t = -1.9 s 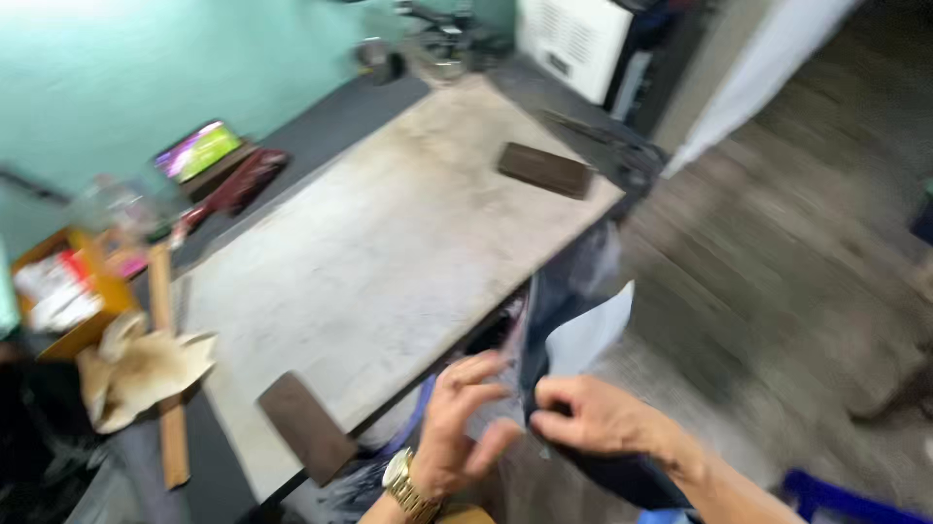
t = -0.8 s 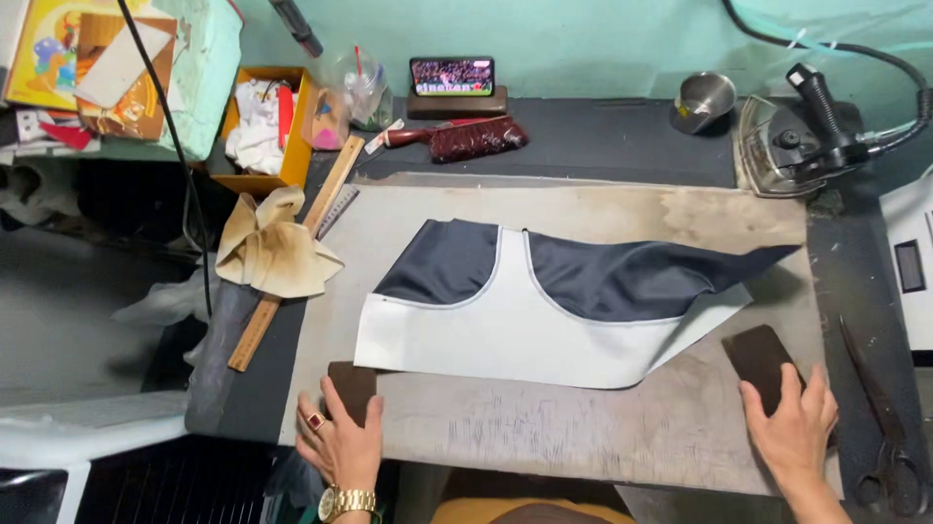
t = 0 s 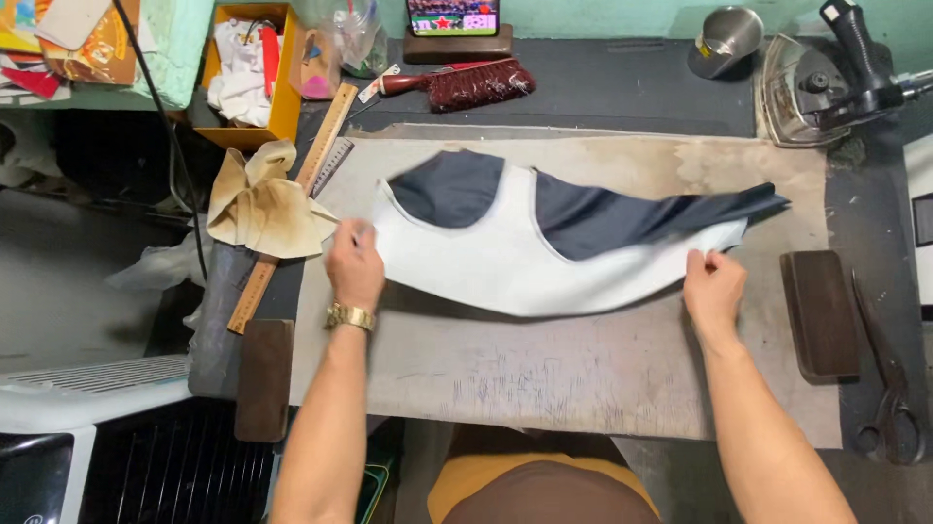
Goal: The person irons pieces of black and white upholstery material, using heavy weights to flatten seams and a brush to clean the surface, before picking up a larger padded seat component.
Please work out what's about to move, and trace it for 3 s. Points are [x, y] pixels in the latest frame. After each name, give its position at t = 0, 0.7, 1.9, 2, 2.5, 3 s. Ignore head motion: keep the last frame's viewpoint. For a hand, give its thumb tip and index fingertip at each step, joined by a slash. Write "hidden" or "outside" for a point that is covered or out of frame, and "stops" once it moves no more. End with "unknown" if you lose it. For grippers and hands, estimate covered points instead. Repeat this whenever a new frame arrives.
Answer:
black and white fabric piece: [547, 247] [548, 296] [554, 316] [553, 316] [546, 305] [535, 312]
stained beige cloth: [265, 204] [265, 204] [250, 123] [252, 123] [263, 148] [263, 148]
wooden ruler: [292, 208] [292, 208] [292, 208] [311, 178] [290, 188] [290, 188]
left hand: [368, 229]/[364, 224] [356, 320]/[344, 316] [276, 129]/[242, 100] [265, 149]/[238, 106] [353, 264]/[354, 246] [342, 331]/[322, 310]
right hand: [696, 257]/[693, 273] [744, 341]/[779, 342] [750, 349]/[773, 347] [749, 347]/[774, 347] [762, 346]/[787, 344] [756, 355]/[780, 352]

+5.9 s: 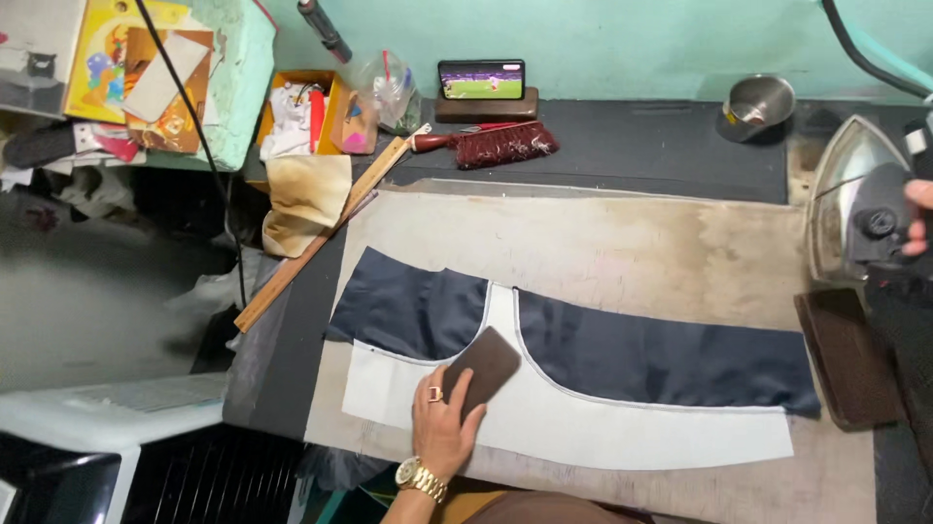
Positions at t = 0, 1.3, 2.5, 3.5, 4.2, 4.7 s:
brown rectangular weight: [475, 376] [350, 401] stops
steam iron with hose: [870, 211] [507, 352] [492, 384] [488, 363] [504, 319] [566, 419]
left hand: [483, 404]/[468, 370] [331, 422]/[330, 396] [296, 334]/[302, 331] [298, 334]/[304, 333] [355, 411]/[356, 386] [358, 405]/[355, 382]
right hand: [904, 181]/[894, 191] [481, 306]/[512, 329] [475, 353]/[501, 381] [483, 323]/[501, 343] [487, 278]/[513, 297] [545, 406]/[573, 396]

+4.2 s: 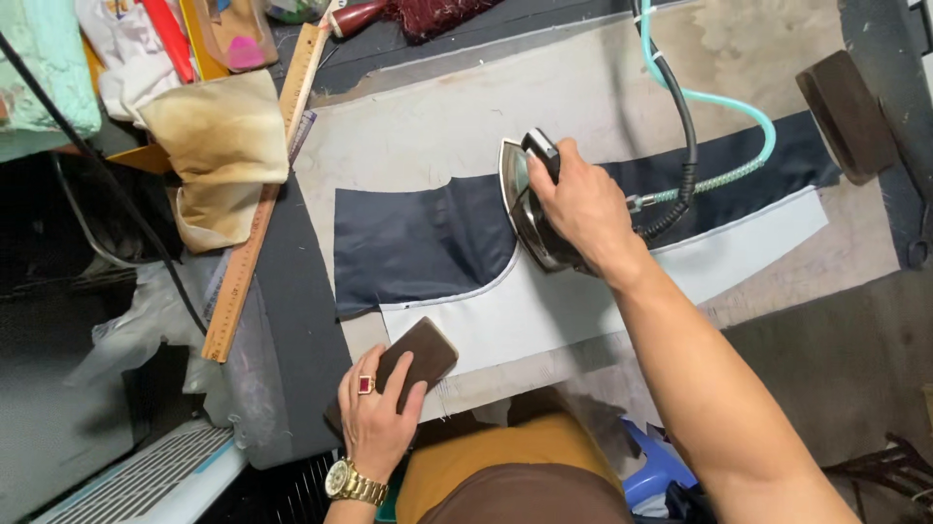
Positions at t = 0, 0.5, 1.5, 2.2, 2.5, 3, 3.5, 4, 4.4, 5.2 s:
steam iron with hose: [551, 207] [654, 279] [605, 252] [552, 198] [572, 258] [571, 298] [555, 252] [549, 210] [550, 207] [561, 276]
right hand: [532, 162]/[563, 174] [636, 276]/[653, 255] [588, 234]/[613, 233] [528, 152]/[560, 168] [551, 224]/[575, 231] [558, 267]/[578, 277] [539, 210]/[562, 225] [529, 158]/[558, 179] [528, 153]/[556, 174] [547, 238]/[571, 239]

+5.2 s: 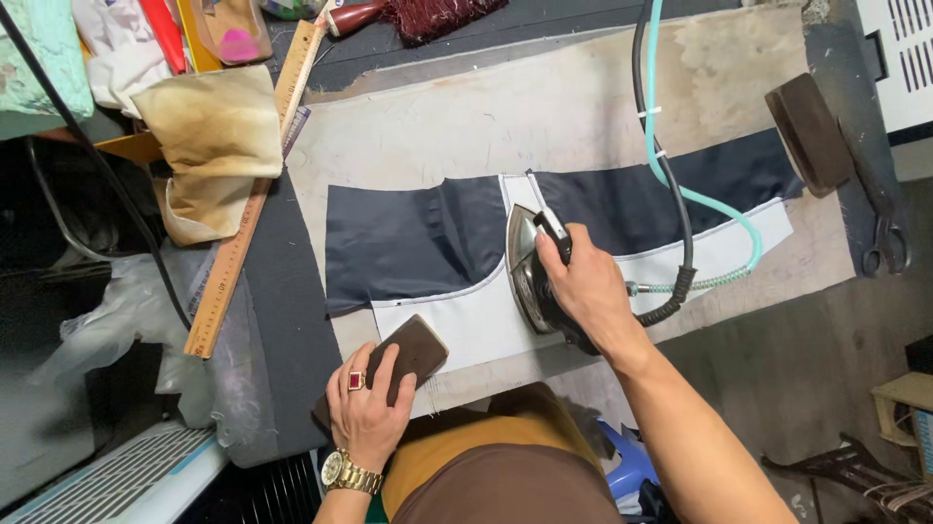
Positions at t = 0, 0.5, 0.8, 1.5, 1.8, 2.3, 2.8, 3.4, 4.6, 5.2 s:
brown rectangular weight: [383, 373] [394, 379] [477, 301] [528, 198] [519, 191] [527, 173] stops
steam iron with hose: [554, 277] [547, 208] [534, 136] [617, 77] [708, 124] [625, 278] [535, 303] [554, 290] [551, 287] [495, 310]
left hand: [408, 372]/[395, 347] [408, 406]/[399, 358] [514, 308]/[464, 278] [558, 200]/[525, 176] [550, 199]/[514, 169] [474, 264]/[487, 236] [396, 337]/[389, 305] [377, 322]/[381, 308] [386, 332]/[378, 301] [376, 332]/[376, 302]
right hand: [541, 239]/[564, 242] [526, 159]/[552, 178] [498, 102]/[527, 110] [574, 48]/[600, 64] [692, 84]/[691, 94] [609, 278]/[623, 262] [520, 330]/[539, 305] [540, 309]/[563, 289] [541, 310]/[564, 290] [472, 340]/[498, 322]

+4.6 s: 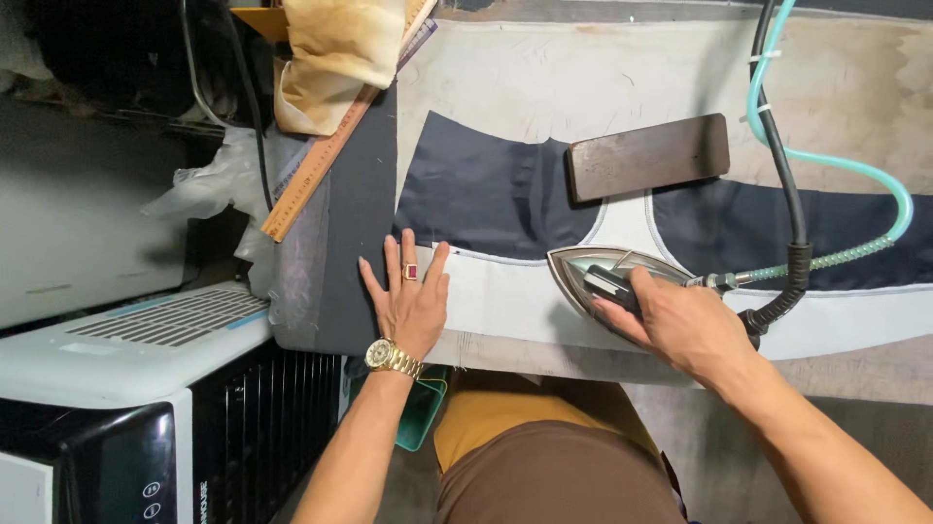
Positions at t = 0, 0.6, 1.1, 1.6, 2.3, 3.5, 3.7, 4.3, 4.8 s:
steam iron with hose: [627, 291] [557, 294] [563, 297] [518, 295] [559, 288] [569, 287] [550, 289] [514, 286] [485, 279]
left hand: [443, 276]/[445, 244] [434, 272]/[443, 244] [428, 271]/[441, 245] [423, 272]/[439, 245] [425, 273]/[439, 246] [423, 272]/[437, 248] [423, 273]/[438, 246] [390, 247]/[389, 220] [353, 242]/[344, 219]
right hand: [607, 311]/[639, 299] [523, 316]/[556, 307] [527, 320]/[566, 315] [479, 319]/[519, 310] [526, 321]/[561, 303] [541, 312]/[570, 294] [520, 312]/[551, 297] [479, 305]/[516, 297] [442, 295]/[485, 290]

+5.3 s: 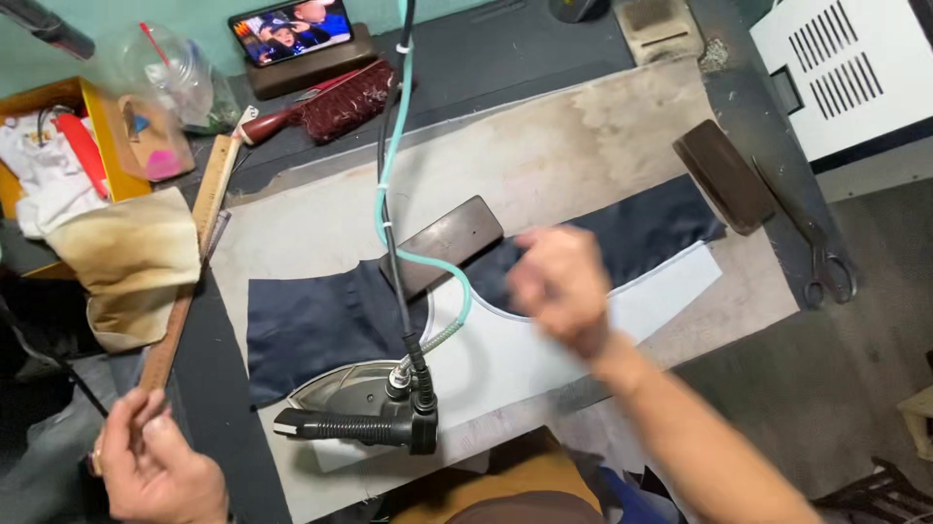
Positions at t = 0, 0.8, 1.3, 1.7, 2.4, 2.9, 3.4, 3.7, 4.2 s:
brown rectangular weight: [725, 176] [585, 289] outside [216, 513] [292, 470] [207, 488] [200, 489] [206, 483] [207, 484]
steam iron with hose: [362, 408] [362, 408] [337, 419] [346, 411] [474, 438] [415, 383] [352, 407] [364, 406] [483, 329]
left hand: [150, 417]/[133, 396] outside/[299, 508] outside/[238, 521] [251, 518]/[204, 501] [311, 493]/[299, 458] [238, 502]/[204, 484] [231, 499]/[197, 486] [233, 495]/[201, 483] [237, 493]/[204, 483]
right hand: [525, 270]/[518, 274] [609, 329]/[615, 299] [320, 454]/[321, 415] [292, 448]/[340, 422] [445, 481]/[473, 452] [383, 421]/[406, 394] [308, 448]/[350, 424] [325, 450]/[364, 421] [463, 335]/[503, 324]

